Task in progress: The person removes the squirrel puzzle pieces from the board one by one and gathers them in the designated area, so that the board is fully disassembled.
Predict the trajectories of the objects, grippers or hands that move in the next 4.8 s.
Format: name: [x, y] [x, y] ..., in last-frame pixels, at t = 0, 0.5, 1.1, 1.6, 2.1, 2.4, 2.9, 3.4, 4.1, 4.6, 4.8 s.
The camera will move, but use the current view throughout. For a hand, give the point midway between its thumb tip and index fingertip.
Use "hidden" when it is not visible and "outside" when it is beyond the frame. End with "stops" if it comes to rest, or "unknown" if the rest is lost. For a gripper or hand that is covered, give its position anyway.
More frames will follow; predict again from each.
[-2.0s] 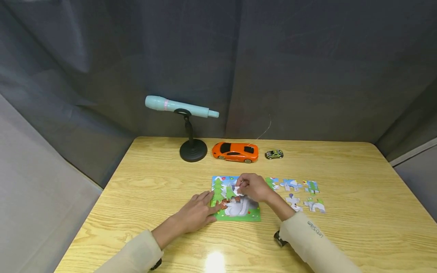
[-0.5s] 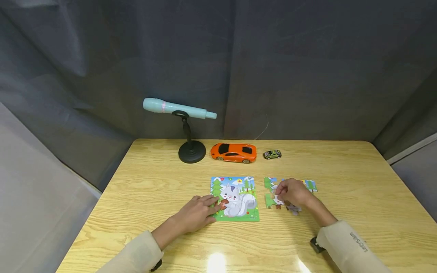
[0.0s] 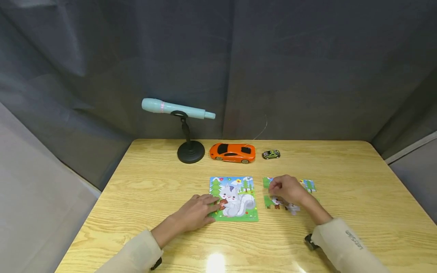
corner puzzle piece with tail and grass: [250, 214] [250, 214] [250, 214] [250, 213] [250, 211] [252, 210] [279, 209] [307, 219] [322, 228] stops
left hand: [226, 211] [233, 212] [239, 219] [239, 220] unknown
right hand: [275, 190] [259, 193] [253, 202] [252, 200] [252, 198] [258, 197] [284, 196] [309, 205] [322, 214] [319, 207] [308, 204]

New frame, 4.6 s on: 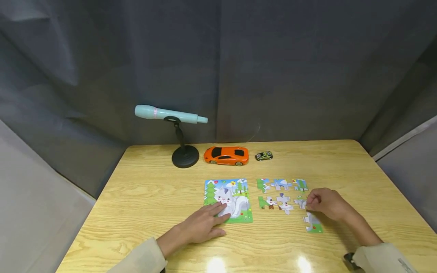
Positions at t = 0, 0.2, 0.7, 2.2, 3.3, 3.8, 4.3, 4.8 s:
edge puzzle piece with white squirrel body: [232, 217] [232, 217] [232, 217] [227, 214] [266, 211] [286, 220] stops
left hand: [234, 221] [234, 221] [231, 219] [223, 221] unknown
right hand: [311, 205] [301, 202] [259, 197] [234, 205] [273, 201] [292, 211] [294, 213] [290, 208]

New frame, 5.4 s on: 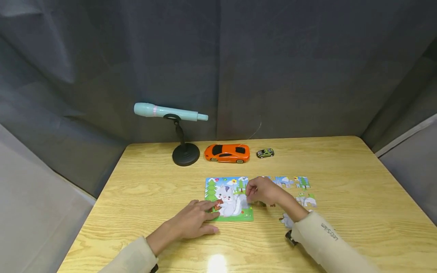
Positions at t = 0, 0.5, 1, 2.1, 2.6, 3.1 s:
corner puzzle piece with trunk and acorn: [216, 212] [216, 212] [216, 212] [214, 209] [247, 208] [271, 218]
left hand: [226, 219] [225, 221] [216, 207] unknown
right hand: [254, 196] [232, 199] [224, 203] [225, 198] [251, 196] [274, 206]

